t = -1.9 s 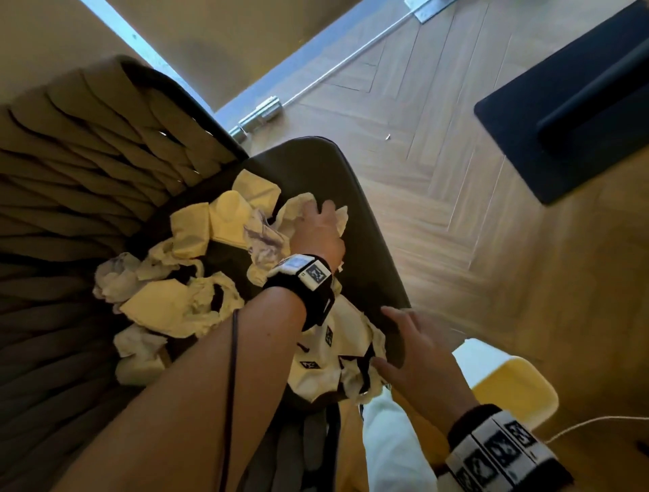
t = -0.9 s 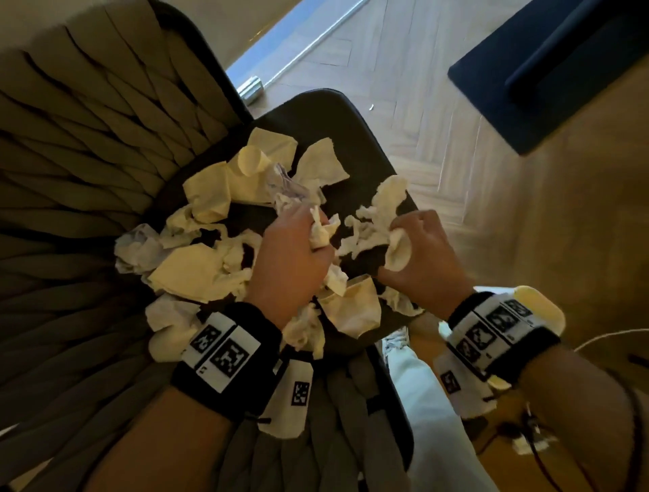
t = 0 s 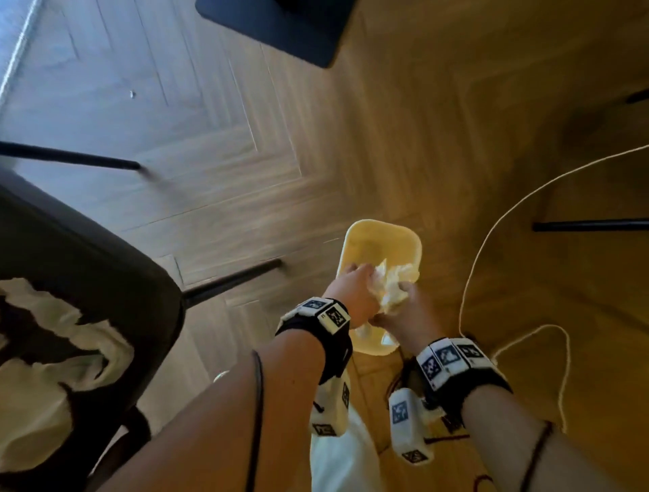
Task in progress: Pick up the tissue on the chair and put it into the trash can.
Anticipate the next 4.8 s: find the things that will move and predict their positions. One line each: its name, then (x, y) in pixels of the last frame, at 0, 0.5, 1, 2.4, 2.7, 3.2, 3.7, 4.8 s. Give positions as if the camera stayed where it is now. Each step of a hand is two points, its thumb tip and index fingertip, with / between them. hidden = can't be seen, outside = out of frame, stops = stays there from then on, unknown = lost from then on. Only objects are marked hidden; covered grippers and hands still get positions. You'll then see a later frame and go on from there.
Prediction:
crumpled white tissue: (381, 282) (353, 288) hidden hidden hidden hidden hidden hidden
crumpled white tissue: (400, 284) (360, 299) hidden hidden hidden hidden hidden hidden
twisted tissue strip: (81, 333) (81, 333) (81, 333) outside outside outside (48, 276) outside
crushed paper cup: (28, 416) (28, 416) (28, 416) (28, 416) (28, 416) (28, 416) (28, 416) (5, 291)
left hand: (373, 302)/(372, 273) (336, 325)/(341, 315) (43, 338)/outside outside outside outside outside outside
right hand: (367, 321)/(393, 288) (366, 322)/(376, 289) (130, 371)/(126, 319) outside outside outside (30, 252)/(14, 251) outside

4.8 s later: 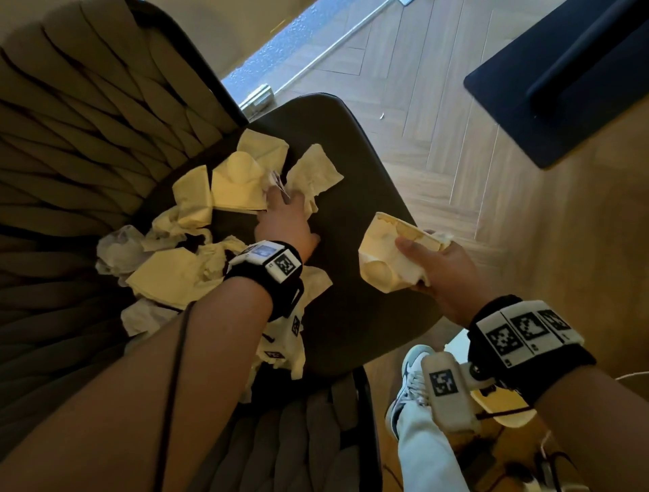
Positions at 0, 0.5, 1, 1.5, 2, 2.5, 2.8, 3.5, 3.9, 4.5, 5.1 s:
twisted tissue strip: (440, 241) (501, 285) (620, 408) hidden hidden hidden hidden hidden hidden hidden hidden
crushed paper cup: (391, 254) (450, 287) (578, 385) (535, 355) hidden hidden hidden hidden hidden hidden hidden
printed paper and tissue bunch: (296, 183) (340, 179) (592, 320) (537, 352) hidden hidden hidden hidden hidden hidden hidden
crushed paper cup: (264, 149) (264, 149) (264, 149) (264, 149) (264, 149) (278, 133) (234, 102) (248, 174) (249, 175) (273, 177) (278, 173)
crushed paper cup: (238, 183) (238, 183) (238, 183) (238, 183) (238, 183) (238, 183) (238, 183) (242, 201) (247, 202) (281, 204) (301, 197)
small tissue piece: (281, 238) (281, 238) (281, 238) (281, 238) (281, 238) (281, 238) (294, 202) hidden hidden hidden (347, 191)
flat white tissue: (312, 284) (312, 284) (312, 284) (312, 284) (312, 284) (312, 284) (312, 284) (280, 296) (287, 277) (340, 262) (345, 235)
left hand: (317, 239)/(299, 199) (324, 207)/(333, 184) (574, 351)/(588, 343) (527, 369)/(519, 358) (442, 238)/(428, 229) (284, 167)/(272, 122) (245, 115)/(236, 120) (250, 201)/(247, 161) (252, 198)/(247, 165) (281, 205)/(267, 175) (278, 198)/(276, 182)
right hand: (401, 236)/(405, 230) (455, 274)/(461, 273) (575, 383)/(570, 393) (535, 385)/(536, 383) (479, 310)/(473, 300) (355, 257)/(361, 221) (298, 226)/(282, 166) (289, 315)/(249, 278) (284, 278)/(265, 262) (323, 213)/(334, 247) (332, 187)/(337, 187)

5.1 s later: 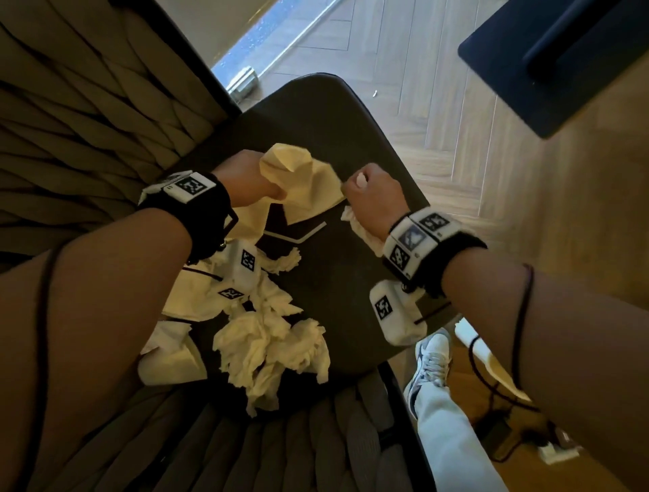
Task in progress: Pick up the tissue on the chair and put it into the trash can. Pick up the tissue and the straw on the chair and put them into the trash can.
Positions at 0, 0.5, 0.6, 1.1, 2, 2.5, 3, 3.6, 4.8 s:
crushed paper cup: (285, 167) (210, 170) (218, 193) (247, 191) (632, 275) (586, 334) (645, 354) hidden hidden
crushed paper cup: (314, 193) (294, 172) (291, 164) (296, 166) (598, 320) (560, 363) (637, 379) hidden hidden
crushed paper cup: (249, 220) (249, 220) (249, 220) (246, 228) (611, 315) (583, 324) hidden hidden hidden
small tissue piece: (361, 182) (336, 161) (340, 158) (349, 172) (615, 342) hidden hidden hidden hidden
flat white tissue: (360, 228) (346, 207) (348, 209) (344, 223) (582, 367) hidden hidden hidden hidden
large crumpled tissue bunch: (269, 350) (269, 350) (269, 350) (269, 350) (269, 350) (269, 350) (269, 350) (284, 346) (296, 264)
left hand: (286, 194)/(280, 177) (222, 196)/(222, 181) (224, 220)/(221, 203) (255, 211)/(233, 185) (556, 274)/(552, 268) (546, 347)/(540, 322) (538, 325)/(531, 327) (268, 371)/(290, 297) (301, 293)/(278, 239)
right hand: (344, 178)/(349, 177) (324, 165)/(325, 173) (321, 161)/(322, 166) (326, 172)/(326, 177) (601, 331)/(595, 339) (565, 367)/(565, 361) (525, 328)/(515, 320) (337, 311)/(336, 276) unknown

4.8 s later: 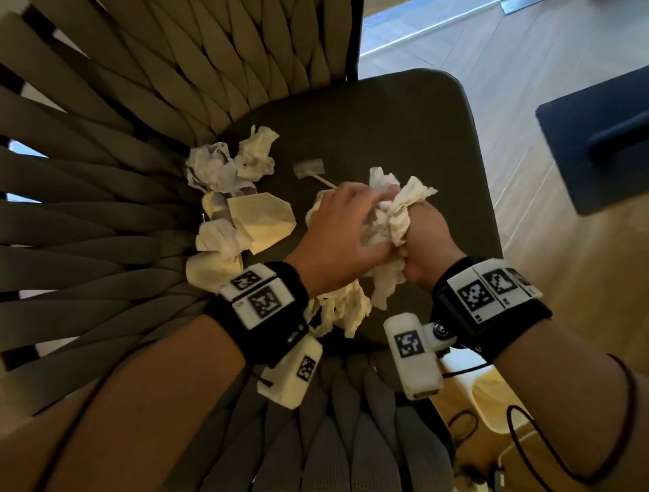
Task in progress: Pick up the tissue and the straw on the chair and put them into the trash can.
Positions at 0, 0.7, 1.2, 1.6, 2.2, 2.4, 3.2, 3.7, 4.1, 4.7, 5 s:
large crumpled tissue bunch: (396, 215) (458, 262) (448, 276) (478, 270) (607, 381) (557, 393) hidden hidden hidden (494, 374) (494, 374)
white bent straw: (324, 182) (324, 182) (324, 182) (324, 182) (324, 182) (324, 182) (324, 182) (376, 192) (251, 113) (193, 125) (168, 97)
crumpled paper ball: (212, 168) (212, 168) (212, 168) (212, 168) (212, 168) (212, 168) (212, 168) (212, 168) (216, 172) (224, 177) (211, 146)
small crumpled tissue: (257, 152) (257, 152) (257, 152) (257, 152) (257, 152) (257, 152) (257, 152) (257, 152) (257, 152) (248, 158) (262, 116)
left hand: (393, 240)/(385, 188) (376, 322)/(371, 265) (402, 242)/(412, 240) (495, 269)/(497, 253) (517, 278)/(524, 271) (503, 271)/(508, 266) (385, 286)/(370, 266) (358, 212)/(364, 201) (254, 112)/(239, 117) (230, 159)/(220, 171) (217, 132)/(203, 130)

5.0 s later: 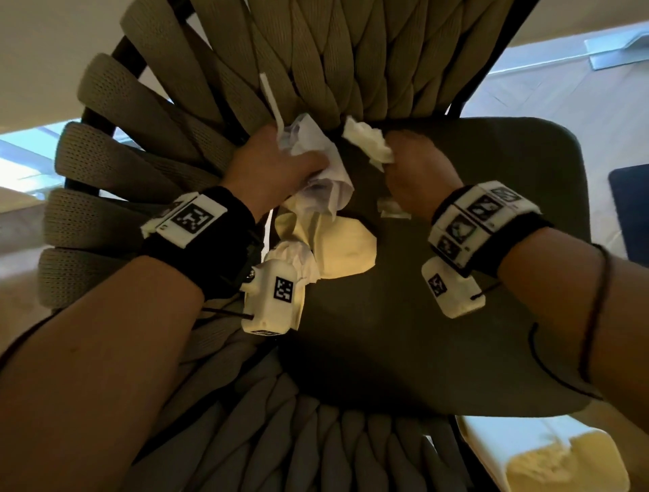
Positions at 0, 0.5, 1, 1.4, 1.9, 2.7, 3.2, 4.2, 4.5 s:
flattened paper cup: (343, 246) (343, 246) (351, 248) (358, 249) (473, 300) (595, 466) outside hidden hidden
white bent straw: (271, 101) (445, 182) (443, 277) (441, 293) (511, 344) (590, 453) hidden hidden hidden
crumpled paper ball: (316, 167) (464, 229) (504, 257) (501, 269) (599, 340) (623, 489) outside hidden hidden
small crumpled tissue: (367, 141) (514, 210) (559, 235) (550, 244) (640, 329) (625, 491) hidden hidden hidden
small crumpled paper: (294, 259) (294, 259) (294, 259) (294, 259) (294, 259) (294, 259) (294, 259) (294, 259) (318, 244)
left hand: (328, 153)/(308, 147) (479, 241)/(449, 194) (438, 233)/(408, 194) (366, 252)/(331, 181) (468, 273)/(467, 239) (597, 485)/(586, 450) (621, 472)/(610, 476) (387, 167)/(380, 169) (276, 249)/(276, 254)
right hand: (387, 161)/(383, 143) (467, 220)/(436, 199) (498, 230)/(513, 228) (492, 243)/(502, 231) (590, 309)/(587, 311) (602, 482)/(622, 482) (630, 487)/(619, 473) (402, 283)/(402, 225) (312, 266)/(305, 217)

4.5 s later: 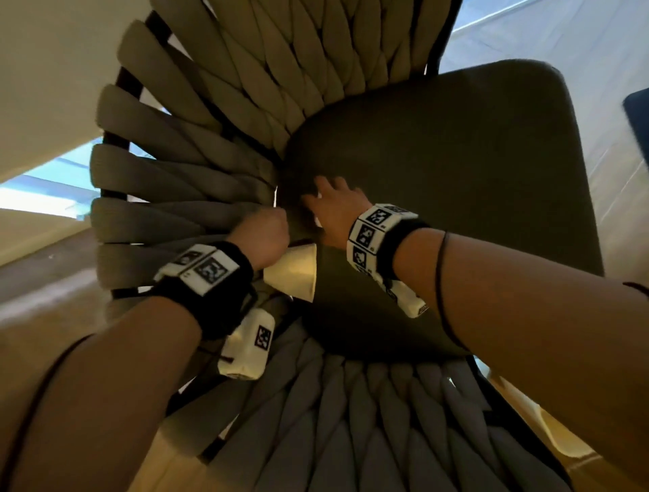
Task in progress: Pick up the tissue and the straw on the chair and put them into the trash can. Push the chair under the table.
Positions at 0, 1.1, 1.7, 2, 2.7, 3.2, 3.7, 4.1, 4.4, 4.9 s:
paper cup: (293, 272) (627, 334) outside (639, 406) hidden hidden hidden hidden hidden hidden
small crumpled paper: (317, 219) outside outside outside hidden hidden hidden hidden hidden hidden
left hand: (279, 228)/(281, 234) (641, 305)/(616, 302) outside/(644, 391) (641, 411)/(622, 384) outside outside outside (67, 241)/(125, 206) (95, 234)/(157, 204) (190, 218)/(233, 189)
right hand: (315, 239)/(303, 196) outside outside outside outside outside (71, 287)/(159, 264) (98, 294)/(163, 296) (99, 289)/(181, 308) (190, 277)/(253, 299)

